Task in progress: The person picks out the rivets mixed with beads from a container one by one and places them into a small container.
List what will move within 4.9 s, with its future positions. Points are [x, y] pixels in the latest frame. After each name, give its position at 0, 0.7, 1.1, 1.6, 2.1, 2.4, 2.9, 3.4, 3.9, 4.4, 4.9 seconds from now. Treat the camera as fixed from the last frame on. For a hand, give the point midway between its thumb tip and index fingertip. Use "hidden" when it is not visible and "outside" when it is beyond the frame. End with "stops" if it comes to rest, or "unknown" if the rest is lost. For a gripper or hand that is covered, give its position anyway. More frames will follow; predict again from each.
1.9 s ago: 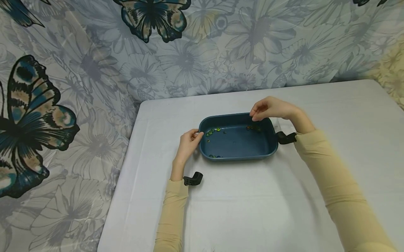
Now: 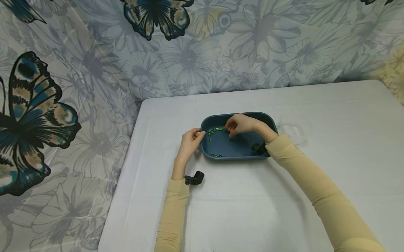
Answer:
small metal rivet: [225, 132] hidden hidden hidden hidden hidden [227, 133] [232, 129] [240, 124] [251, 119] [264, 116]
right hand: [233, 132] [232, 134] [233, 136] [233, 136] [233, 136] [234, 136] [233, 134] [238, 129] [246, 124] [257, 120] [271, 116]

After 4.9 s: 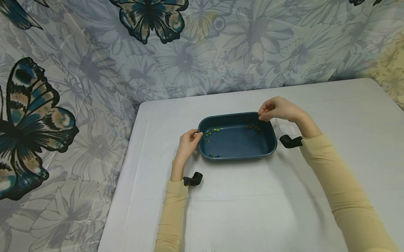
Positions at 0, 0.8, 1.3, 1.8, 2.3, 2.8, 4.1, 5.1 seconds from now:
small metal rivet: [259, 116] [277, 116] [283, 117] hidden hidden hidden hidden hidden
right hand: [266, 116] [284, 116] [290, 117] [288, 117] [274, 116] [258, 118] [233, 128] [222, 135]

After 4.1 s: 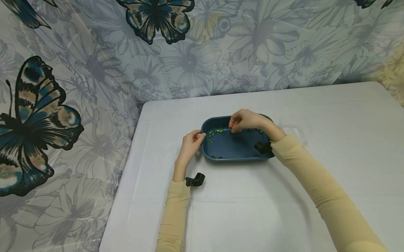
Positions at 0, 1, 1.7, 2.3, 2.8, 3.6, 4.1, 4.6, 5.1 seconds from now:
small metal rivet: [211, 142] [211, 142] [211, 142] [211, 142] [211, 142] hidden hidden hidden [219, 133]
right hand: [237, 129] [225, 136] [219, 139] [218, 141] [216, 142] [215, 142] [216, 142] [218, 139] [225, 133]

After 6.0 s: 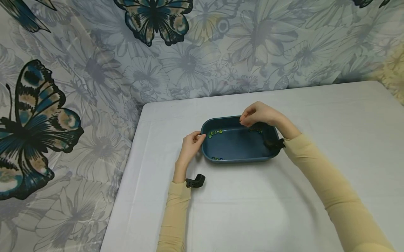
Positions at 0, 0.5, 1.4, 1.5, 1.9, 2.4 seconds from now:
small metal rivet: [241, 123] [255, 118] [275, 118] [277, 118] [284, 119] hidden
right hand: [247, 121] [262, 118] [283, 118] [285, 118] [292, 120] unknown

